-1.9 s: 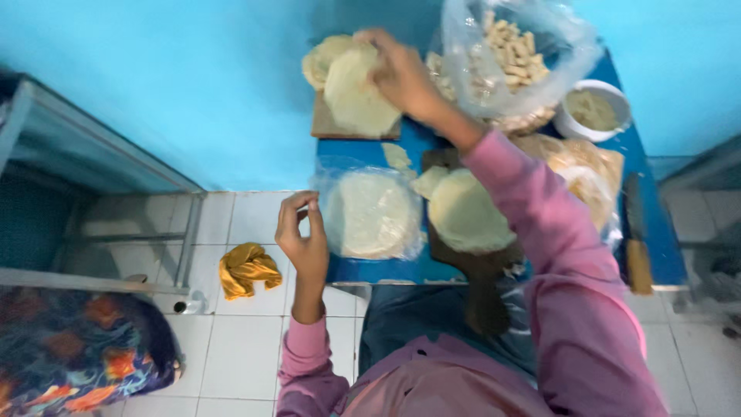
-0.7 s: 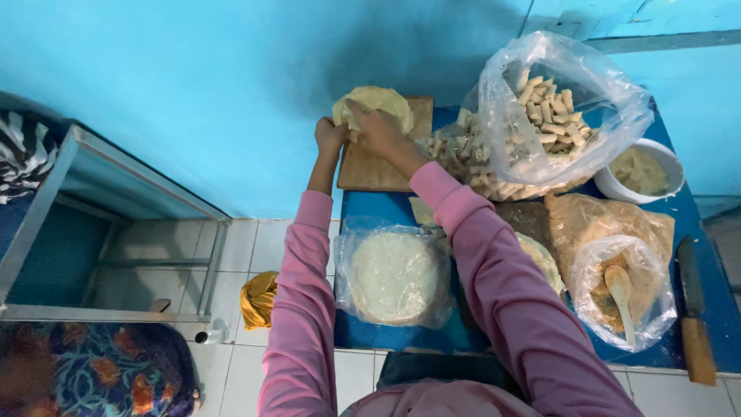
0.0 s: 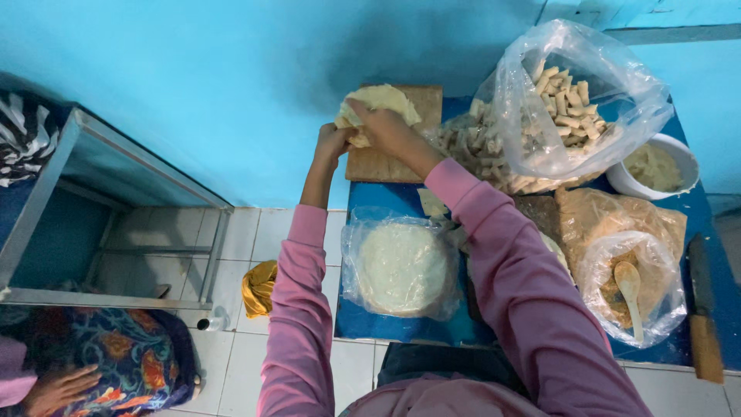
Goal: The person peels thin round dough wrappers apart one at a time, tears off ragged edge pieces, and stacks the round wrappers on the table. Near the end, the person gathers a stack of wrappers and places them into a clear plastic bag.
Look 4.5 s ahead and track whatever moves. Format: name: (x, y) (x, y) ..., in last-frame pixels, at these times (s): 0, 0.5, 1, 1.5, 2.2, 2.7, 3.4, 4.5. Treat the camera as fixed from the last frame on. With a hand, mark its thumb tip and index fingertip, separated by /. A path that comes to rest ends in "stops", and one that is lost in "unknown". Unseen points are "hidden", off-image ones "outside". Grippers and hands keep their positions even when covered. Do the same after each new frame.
clear plastic bag: (399, 265) (399, 265) (399, 265) (399, 265) (399, 262) (406, 327) (395, 340) (409, 326)
thin stack of ragged round wrappers: (368, 118) (366, 119) (372, 127) (372, 121) (396, 93) (421, 85) (404, 157) (404, 157)
single thin round wrapper: (384, 104) (383, 107) (403, 62) (379, 112) hidden hidden hidden hidden
left hand: (362, 122)/(361, 124) (358, 126)/(362, 116) (358, 133)/(363, 128) (347, 121)/(361, 126) (369, 227)/(357, 218) (360, 403)/(374, 393) (371, 380)/(370, 373) (406, 384)/(410, 386)
right hand: (364, 123)/(343, 90) (361, 141)/(360, 84) (410, 57)/(413, 16) (361, 164)/(349, 112) (410, 90)/(412, 58) (445, 114)/(449, 68) (445, 406)/(421, 379) (412, 326)/(389, 298)

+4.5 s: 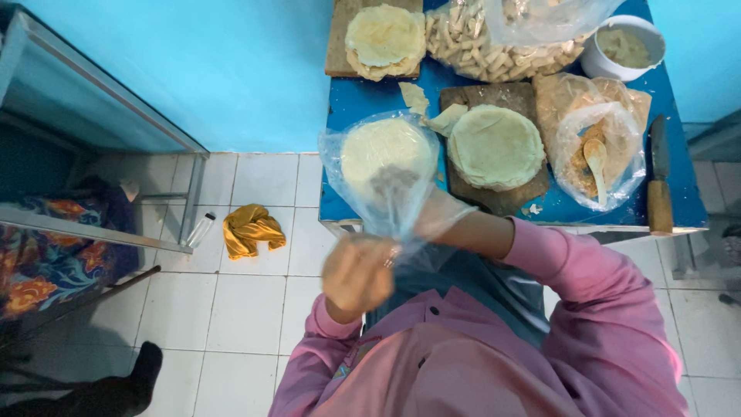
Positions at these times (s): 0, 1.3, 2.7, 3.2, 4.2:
clear plastic bag: (391, 191) (492, 118) (473, 133) (391, 189) (391, 161)
thick stack of round wrappers: (386, 160) (408, 105) (464, 124) (694, 153) (434, 189)
left hand: (390, 246)/(393, 242) (439, 129)/(425, 109) (329, 89)/(339, 109) (324, 124)/(312, 134) (428, 226)/(402, 176)
right hand: (395, 226)/(372, 198) (436, 125)/(437, 66) (478, 152)/(520, 94) (696, 201)/outside (420, 225)/(482, 203)

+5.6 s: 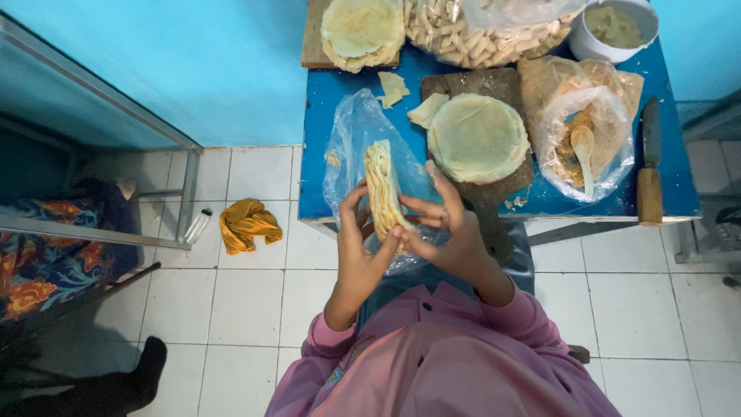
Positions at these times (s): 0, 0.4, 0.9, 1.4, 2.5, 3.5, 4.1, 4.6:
thick stack of round wrappers: (384, 191) (388, 197) (386, 197) (385, 197) (389, 199) (389, 199) (398, 198) (403, 199)
left hand: (396, 226)/(366, 187) (391, 221)/(373, 189) (388, 220)/(368, 190) (393, 227)/(365, 190) (398, 225)/(368, 191) (375, 221)/(359, 191) (386, 221)/(370, 194) (395, 232)/(379, 190)
right hand: (403, 234)/(434, 164) (410, 227)/(432, 162) (410, 224)/(431, 162) (411, 225)/(426, 168) (409, 223)/(421, 171) (417, 204)/(435, 151) (410, 220)/(433, 163) (437, 214)/(451, 169)

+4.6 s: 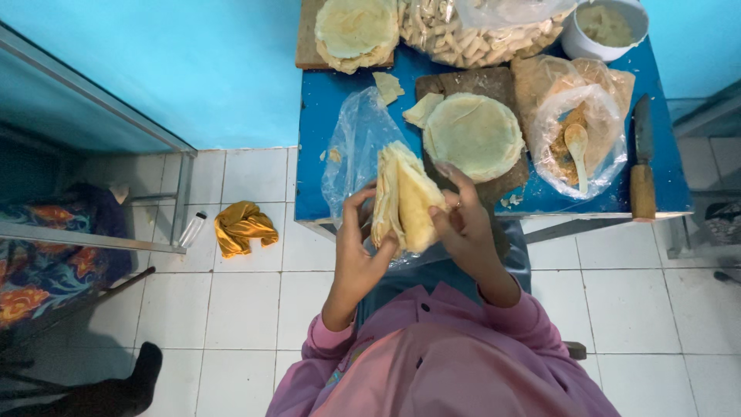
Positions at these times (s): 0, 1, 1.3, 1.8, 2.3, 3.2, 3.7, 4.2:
clear plastic bag: (361, 156) (361, 156) (361, 156) (361, 156) (361, 156) (372, 187) (361, 169) (363, 169)
thick stack of round wrappers: (399, 199) (381, 197) (358, 192) (289, 182) (295, 185) (473, 121) stops
half stack of round wrappers: hidden (430, 187) (434, 186) (530, 114) (470, 131) hidden hidden hidden
left hand: (393, 232)/(375, 190) (363, 202)/(362, 198) (323, 194)/(334, 183) (242, 201)/(249, 175) (248, 201)/(258, 176) (342, 132)/(335, 122) (285, 93)/(284, 96) (294, 95)/(286, 89)
right hand: (434, 213)/(447, 169) (435, 204)/(462, 145) (448, 200)/(477, 143) (553, 147)/(607, 90) (487, 147)/(548, 101) (504, 125)/(554, 73) (415, 252)/(385, 193) (397, 148)/(377, 102)

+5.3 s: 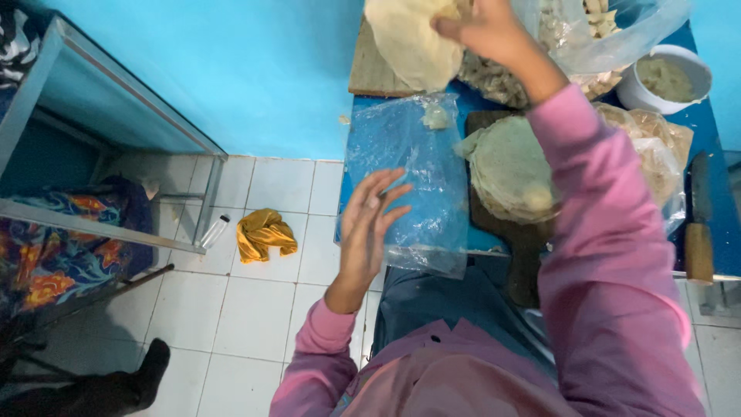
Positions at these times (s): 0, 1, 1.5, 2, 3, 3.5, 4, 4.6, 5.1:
clear plastic bag: (408, 180) (408, 180) (408, 180) (408, 180) (408, 180) (423, 196) (427, 199) (436, 203) (430, 205)
thin stack of ragged round wrappers: (415, 37) (447, 246) (456, 247) (465, 251) (519, 258) (429, 277) (425, 216) (396, 163) (398, 172)
left hand: (373, 199)/(385, 172) (376, 241)/(415, 211) (379, 244)/(419, 218) (396, 245)/(434, 220) (448, 301)/(434, 231) (407, 233)/(398, 230) (473, 290)/(486, 273) (492, 327)/(508, 317) (474, 310)/(483, 299)
right hand: (431, 26)/outside (505, 242)/(500, 238) (458, 295)/(438, 272) (488, 259)/(544, 192) (512, 276)/(579, 206) (439, 309)/(443, 254) (419, 248)/(426, 216) (393, 188)/(422, 138) (406, 190)/(412, 155)

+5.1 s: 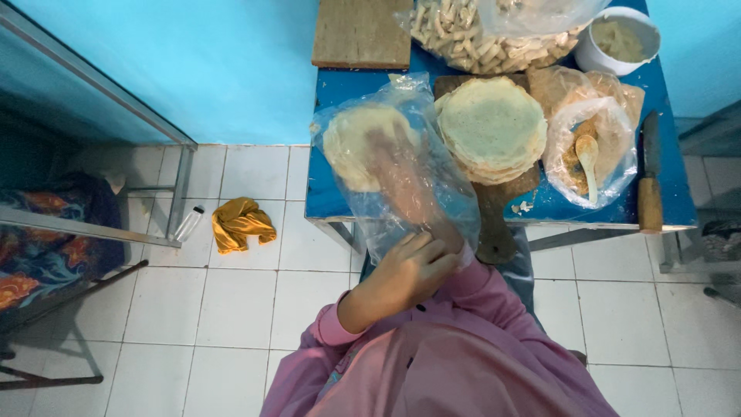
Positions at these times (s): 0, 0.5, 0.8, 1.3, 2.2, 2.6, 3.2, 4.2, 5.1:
clear plastic bag: (398, 174) (393, 180) (391, 177) (379, 179) stops
thin stack of ragged round wrappers: (368, 145) (368, 143) (376, 132) stops
thick stack of round wrappers: (492, 126) (492, 126) (492, 126) (492, 126) (483, 113) (510, 94) (382, 118) (319, 170) (364, 199)
half stack of round wrappers: hidden hidden hidden hidden hidden (484, 142) (490, 133) (481, 120) (497, 128)
left hand: (447, 275)/(455, 263) (344, 183)/(329, 151) (339, 192)/(338, 167) (334, 176)/(322, 149) (398, 241)/(396, 212) (401, 156)/(438, 158) (309, 122)/(350, 96) (247, 197)/(278, 156) (295, 202)/(352, 185)
right hand: (378, 165)/(382, 128) (357, 192)/(350, 157) (362, 179)/(351, 141) (425, 303)/(382, 280) (493, 143)/(490, 94) (542, 85)/(568, 27) (480, 159)/(496, 107) (482, 151)/(489, 110) (391, 208)/(364, 179)

